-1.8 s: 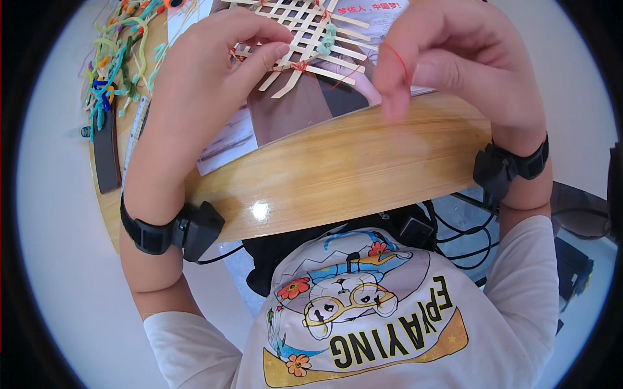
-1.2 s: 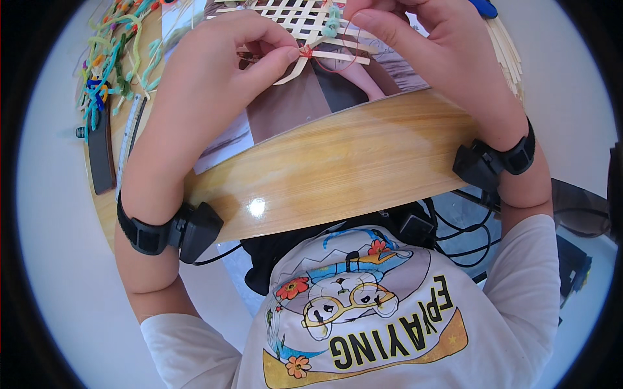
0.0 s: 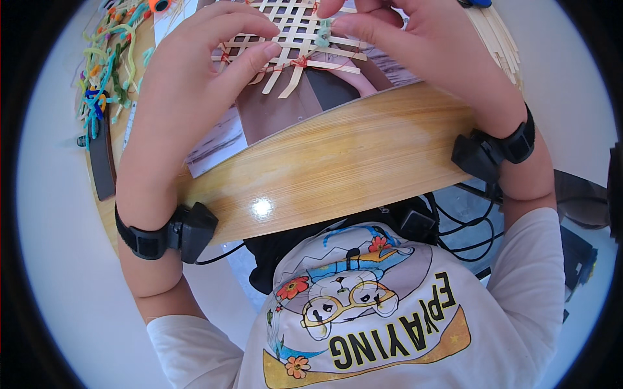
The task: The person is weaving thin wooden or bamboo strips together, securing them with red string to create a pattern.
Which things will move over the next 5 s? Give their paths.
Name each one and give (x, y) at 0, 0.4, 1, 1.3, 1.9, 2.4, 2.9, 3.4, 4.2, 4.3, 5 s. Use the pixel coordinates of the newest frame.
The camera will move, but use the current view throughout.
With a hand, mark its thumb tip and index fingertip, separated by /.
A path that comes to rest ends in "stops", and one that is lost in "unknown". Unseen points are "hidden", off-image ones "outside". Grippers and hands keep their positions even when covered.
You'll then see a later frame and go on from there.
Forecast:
woven bamboo strip lattice: (276, 24) (281, 26) (273, 56) (268, 51) (262, 52) (266, 53) (263, 49) stops
thin red string: (326, 51) (318, 56) (329, 42) (323, 43) (306, 51) (322, 42) (328, 49) hidden hidden hidden (373, 21)
left hand: (271, 51)/(271, 35) (272, 65)/(268, 52) (272, 63)/(272, 56) (260, 60)/(266, 47) (261, 63)/(262, 50) (255, 78)/(261, 59) (218, 89)/(232, 37) (208, 106)/(228, 37) (214, 99)/(226, 44) (215, 98)/(226, 44) (269, 64)/(265, 38)
right hand: (343, 33)/(337, 23) (332, 69)/(334, 53) (349, 38)/(351, 32) (341, 44)/(337, 39) (312, 52)/(314, 44) (338, 45)/(342, 36) (344, 55)/(349, 46) (323, 57)/(318, 2) (325, 60)/outside (324, 63)/(319, 1) outside

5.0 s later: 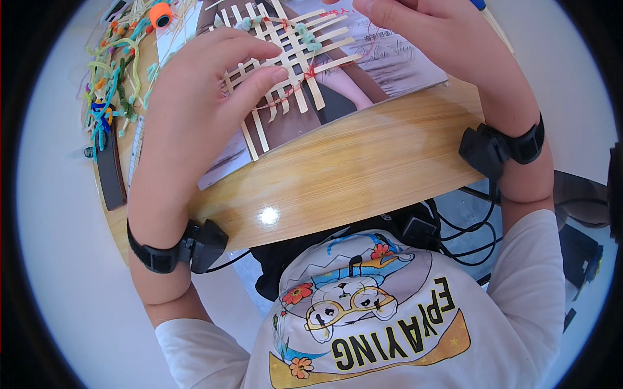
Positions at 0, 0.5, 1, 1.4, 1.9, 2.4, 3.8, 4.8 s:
woven bamboo strip lattice: (268, 63) (277, 54) (277, 54) (271, 46) (296, 33) (267, 49) (326, 96) (329, 78)
thin red string: (370, 34) (326, 36) (327, 59) (348, 26) (372, 5) (310, 21) (264, 55) (286, 48)
left hand: (273, 78)/(267, 53) (307, 75)/(296, 36) (284, 65)/(276, 50) (292, 90)/(284, 81) (198, 47)/(242, 15) (191, 77)/(210, 41) (212, 36)/(243, 35) (252, 71)/(249, 69)
right hand: (357, 8)/(338, 5) (340, 34)/(309, 32) (339, 52)/(325, 54) (361, 2)/(357, 3) outside outside (275, 71)/(270, 61) (301, 17)/(286, 10)

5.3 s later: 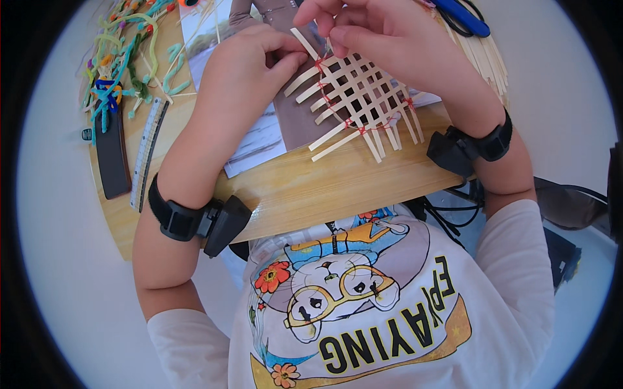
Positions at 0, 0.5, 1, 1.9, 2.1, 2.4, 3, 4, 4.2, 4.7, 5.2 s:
woven bamboo strip lattice: (363, 89) (354, 87) (358, 81) (364, 79) (364, 79) (378, 77) (388, 78) (395, 82) (387, 80) stops
thin red string: (325, 47) (309, 44) (324, 38) (331, 33) (334, 31) (347, 30) (361, 28) (363, 37) (359, 23) (350, 39) (355, 32)
left hand: (299, 59)/(298, 49) (284, 46)/(281, 37) (294, 43)/(295, 28) (313, 30)/(314, 33) (318, 32)/(318, 34) (329, 26)/(333, 31) (336, 27)/(344, 27) (339, 27)/(343, 36) (334, 23)/(338, 38) (335, 23)/(342, 32) (344, 27)/(347, 32)
right hand: (337, 43)/(301, 35) (345, 48)/(309, 30) (343, 33)/(317, 17) (344, 17)/(327, 9) (342, 17)/(319, 5) (344, 15)/(323, 1) (369, 11)/outside (357, 23)/(340, 4) (367, 14)/outside (359, 40)/(369, 31) (363, 36)/(372, 31)

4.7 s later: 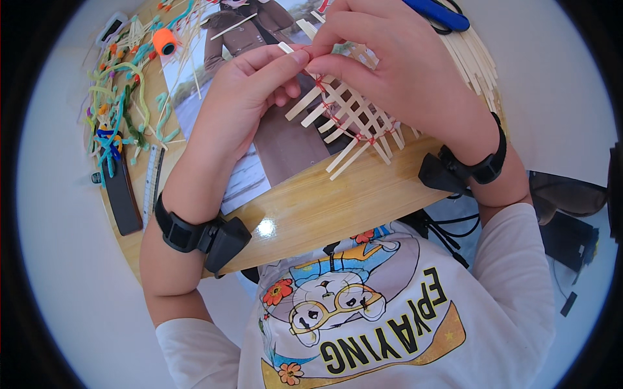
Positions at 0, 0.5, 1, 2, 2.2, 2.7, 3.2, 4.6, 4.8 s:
woven bamboo strip lattice: (356, 105) (359, 106) (363, 106) (356, 103) (365, 111) (333, 131) (340, 125) (367, 109) (382, 98)
thin red string: (311, 70) (317, 60) (343, 86) (365, 62) (346, 47) (289, 68) (337, 60) (330, 60) (345, 43)
left hand: (297, 55)/(309, 60) (307, 56)/(316, 59) (302, 51)/(316, 56) (281, 51)/(276, 21) (304, 68)/(323, 58) (262, 40)/(288, 46) (293, 74)/(306, 53) (347, 141)/(361, 100) (271, 57)/(278, 40)
right hand: (320, 70)/(330, 58) (325, 63)/(335, 55) (362, 102)/(361, 97) (396, 76)/(372, 67) (363, 49)/(339, 46) (291, 114)/(287, 99) (296, 98)/(297, 89) (351, 36)/(312, 44) (351, 31)/(318, 31)

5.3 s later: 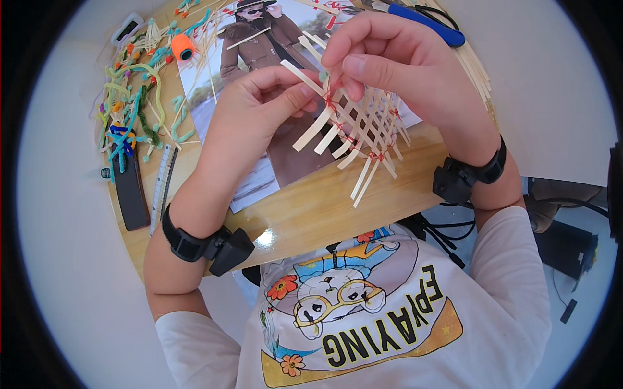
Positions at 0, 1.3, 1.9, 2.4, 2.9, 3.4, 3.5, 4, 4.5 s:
thin red string: (331, 82) (329, 87) (333, 85) (329, 94) (338, 95) (337, 88) (337, 88) (346, 69) (340, 91)
left hand: (310, 87)/(316, 85) (312, 89)/(318, 73) (311, 95)/(311, 58) (318, 89)/(307, 55) (316, 89)/(307, 56) (319, 94)/(312, 60) (320, 95)/(311, 59) (313, 90)/(307, 60) (316, 96)/(313, 69)
right hand: (343, 73)/(324, 68) (339, 68)/(321, 68) (329, 70)/(313, 65) (322, 79)/(313, 69) (341, 90)/(347, 73) (343, 83)/(344, 70) (343, 84)/(344, 71) (349, 54)/(346, 45) (339, 79)/(334, 70)

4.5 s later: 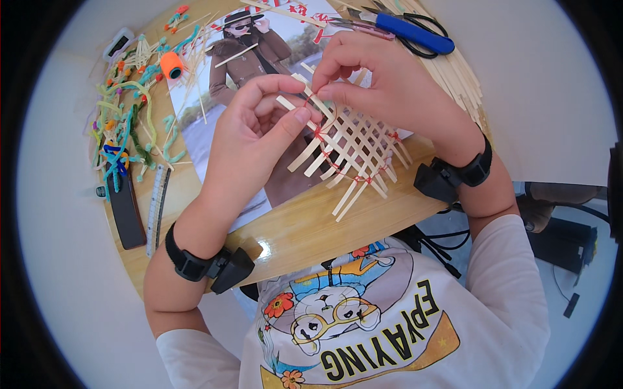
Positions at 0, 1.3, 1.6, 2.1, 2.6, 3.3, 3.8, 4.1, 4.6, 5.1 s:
thin red string: (329, 107) (317, 107) (317, 115) (317, 119) (322, 122) (325, 122) (346, 134) (332, 152) (350, 152) (308, 89)
left hand: (304, 113)/(300, 85) (305, 116)/(306, 109) (301, 112)/(303, 108) (304, 114)/(306, 110) (307, 116)/(309, 113) (308, 120)/(309, 118) (306, 122)/(312, 109) (306, 124)/(311, 111) (298, 118)/(304, 107) (297, 99)/(323, 114)
right hand: (327, 95)/(322, 86) (313, 88)/(317, 85) (325, 108)/(324, 93) (322, 116)/(320, 106) (322, 116)/(324, 102) (329, 115)/(331, 106) (372, 133)/(373, 132) (396, 146)/(398, 147) (436, 174)/(433, 166) (316, 67)/(305, 53)

